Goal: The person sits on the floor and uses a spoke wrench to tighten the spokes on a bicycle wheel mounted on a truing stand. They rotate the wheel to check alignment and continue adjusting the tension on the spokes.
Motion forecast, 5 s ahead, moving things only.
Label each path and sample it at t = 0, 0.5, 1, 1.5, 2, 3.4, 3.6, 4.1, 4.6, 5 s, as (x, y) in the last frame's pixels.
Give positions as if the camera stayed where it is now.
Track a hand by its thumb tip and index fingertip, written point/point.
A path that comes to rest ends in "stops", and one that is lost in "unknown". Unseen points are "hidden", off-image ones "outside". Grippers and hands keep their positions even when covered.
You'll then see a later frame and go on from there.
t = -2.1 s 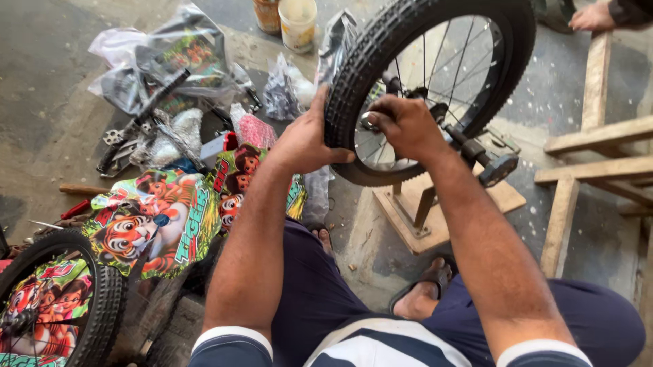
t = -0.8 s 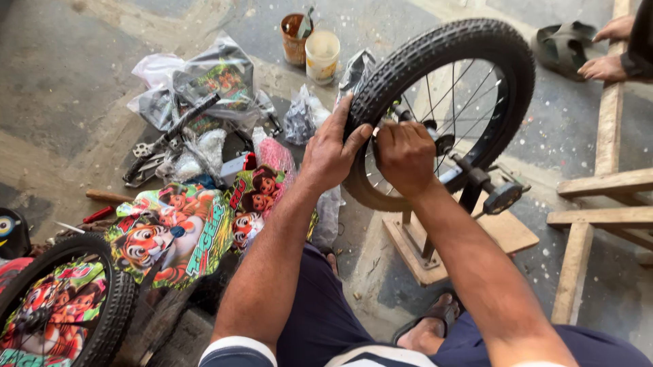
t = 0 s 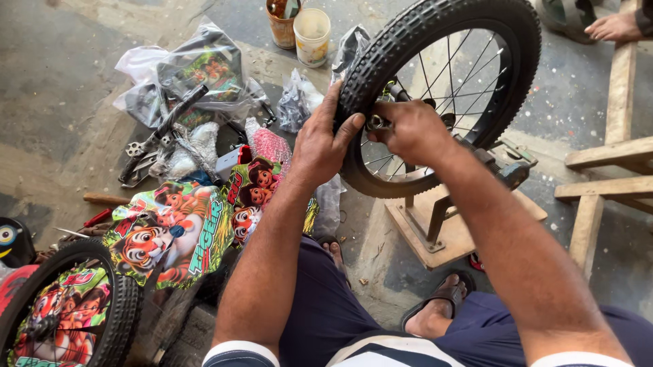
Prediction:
black bicycle wheel with bare spokes: (438, 95) (439, 97) (435, 98) (431, 95) (432, 96) (432, 99) (430, 97) (427, 116) (433, 110) (435, 102)
small round metal spoke wrench: (377, 122) (370, 128) (375, 127) (375, 124) (374, 121) (371, 135) stops
left hand: (360, 117)/(336, 79) (363, 118)/(338, 77) (361, 121)/(338, 82) (361, 117)/(334, 79) (361, 118)/(337, 81) (354, 115)/(338, 84) (353, 114)/(337, 84) (353, 122)/(339, 92) (356, 116)/(342, 85) (356, 115)/(340, 84)
right hand: (370, 134)/(372, 114) (368, 134)/(374, 131) (373, 135)/(368, 119) (366, 119)/(372, 114) (373, 130)/(372, 114) (365, 144)/(370, 131) (369, 135)/(367, 128) (367, 146)/(364, 141) (368, 140)/(365, 132) (369, 154)/(369, 139)

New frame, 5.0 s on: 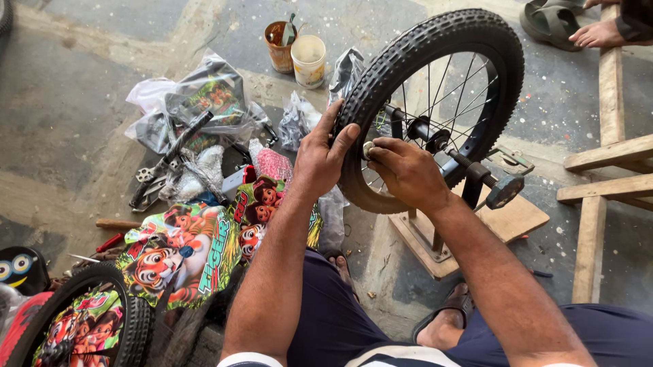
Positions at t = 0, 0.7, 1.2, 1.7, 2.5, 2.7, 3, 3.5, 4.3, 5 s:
black bicycle wheel with bare spokes: (428, 112) (426, 114) (427, 113) (425, 111) (427, 126) (428, 123) (429, 114) (425, 120) (428, 109) (427, 109)
left hand: (355, 128)/(338, 100) (353, 128)/(337, 100) (355, 129)/(338, 100) (353, 127)/(336, 99) (357, 135)/(340, 108) (355, 135)/(340, 108) (354, 127)/(337, 100) (354, 130)/(337, 103) (360, 154)/(333, 105) (355, 131)/(336, 101)
right hand: (370, 164)/(369, 150) (371, 152)/(366, 142) (361, 153)/(362, 143) (365, 156)/(359, 144) (369, 160)/(371, 149) (365, 166)/(364, 152) (365, 162)/(370, 147) (368, 162)/(368, 143) (369, 156)/(378, 147) (371, 157)/(369, 143)

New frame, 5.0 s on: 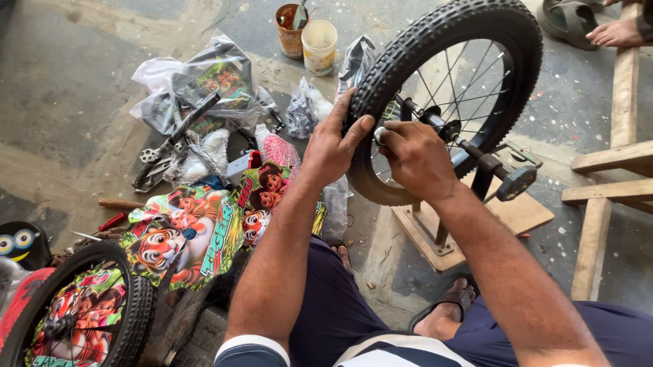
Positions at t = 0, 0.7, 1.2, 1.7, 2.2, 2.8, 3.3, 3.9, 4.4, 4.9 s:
black bicycle wheel with bare spokes: (444, 101) (442, 107) (451, 114) (446, 107) (447, 101) (442, 100) (443, 103) (447, 104) (444, 106) (440, 109)
small round metal spoke wrench: (382, 135) hidden hidden (382, 146) (382, 141) (383, 135) (385, 132) (389, 128) (396, 155) (381, 159)
left hand: (369, 120)/(351, 88) (370, 123)/(352, 91) (376, 129)/(358, 96) (373, 123)/(354, 91) (375, 119)/(355, 85) (373, 116)/(352, 85) (374, 115)/(353, 84) (370, 160)/(349, 104) (377, 133)/(349, 87) (371, 130)/(350, 89)
right hand: (383, 148)/(382, 133) (372, 144)/(374, 134) (386, 155)/(384, 152) (376, 149)/(383, 138) (380, 137)/(384, 131) (376, 140)/(378, 124) (380, 133)/(382, 128) (390, 129)/(385, 116) (390, 165)/(395, 152) (375, 165)/(377, 146)

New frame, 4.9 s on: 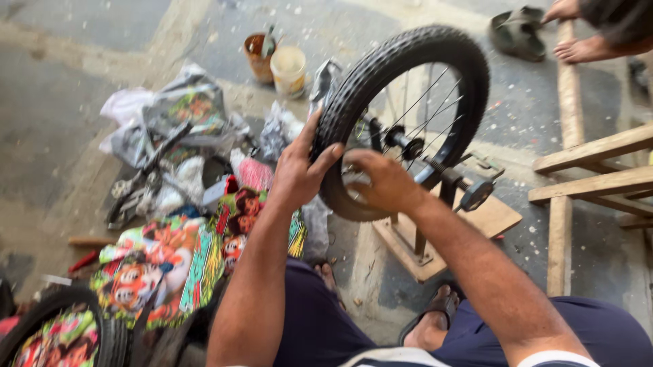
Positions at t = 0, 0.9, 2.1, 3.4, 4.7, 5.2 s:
small round metal spoke wrench: (354, 173) hidden (354, 169) hidden (347, 170) (356, 153)
right hand: (349, 180)/(349, 161) (350, 182)/(351, 174) (358, 169)/(348, 160) (351, 178)/(346, 164) (349, 172)/(351, 167) (352, 170)/(357, 168)

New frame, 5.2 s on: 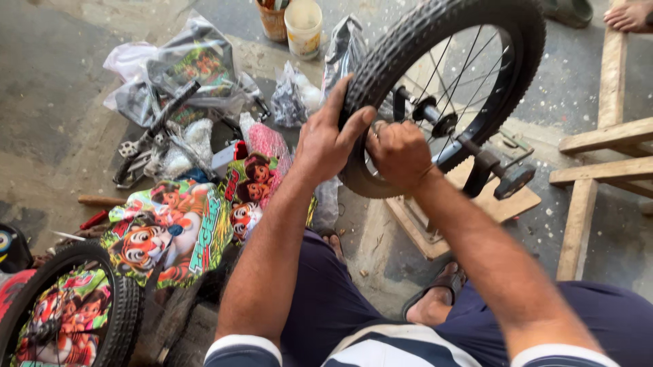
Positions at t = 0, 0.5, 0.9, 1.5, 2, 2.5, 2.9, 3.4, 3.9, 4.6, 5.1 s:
small round metal spoke wrench: (377, 127) (373, 145) (371, 148) (371, 144) (373, 146) (381, 157) (388, 165) (385, 169) (383, 174) stops
right hand: (373, 146)/(378, 144) (374, 153)/(373, 147) (377, 155)/(374, 136) (371, 148)/(378, 148) (378, 155)/(379, 148) (376, 154)/(373, 135) (389, 173)/(388, 151) (384, 178)/(384, 164) (386, 175)/(385, 166) (387, 175)/(382, 169) (381, 179)/(378, 165)

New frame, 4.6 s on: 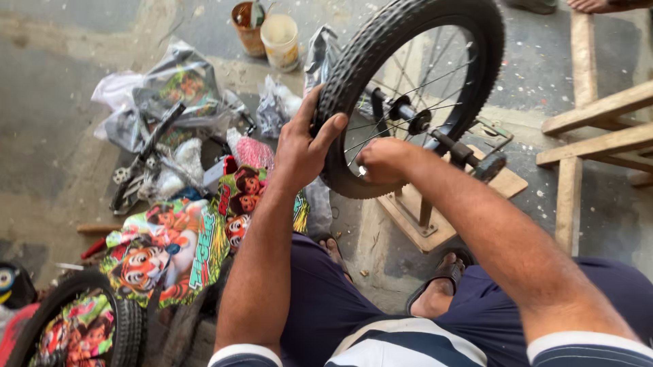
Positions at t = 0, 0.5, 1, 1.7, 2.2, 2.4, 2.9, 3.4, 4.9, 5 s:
black bicycle wheel with bare spokes: (410, 94) (408, 102) (407, 99) (402, 114) (409, 101) (406, 105) (396, 121) (395, 115) (397, 113) (413, 114)
small round metal spoke wrench: (362, 169) (362, 172) (361, 175) (468, 159) (411, 190) (522, 185) hidden hidden hidden hidden
truing stand with wooden base: (450, 191) (450, 191) (450, 191) (433, 195) (424, 178) (417, 173) (398, 188) (393, 198) (368, 210) (372, 210)
left hand: (343, 117)/(324, 85) (341, 119)/(321, 89) (336, 115)/(318, 85) (354, 109)/(326, 76) (361, 96)/(344, 44) (366, 107)/(336, 53) (443, 225)/(444, 198) (401, 204)/(406, 184) (331, 158)/(347, 141) (343, 154)/(359, 131)
right hand: (370, 175)/(365, 169) (364, 179)/(359, 165) (361, 182)/(363, 175) (465, 163)/(471, 157) (406, 194)/(414, 186) (562, 201)/(529, 175) (457, 235)/(469, 227) (451, 242)/(456, 231) (422, 218)/(420, 214) (420, 226)/(418, 222)

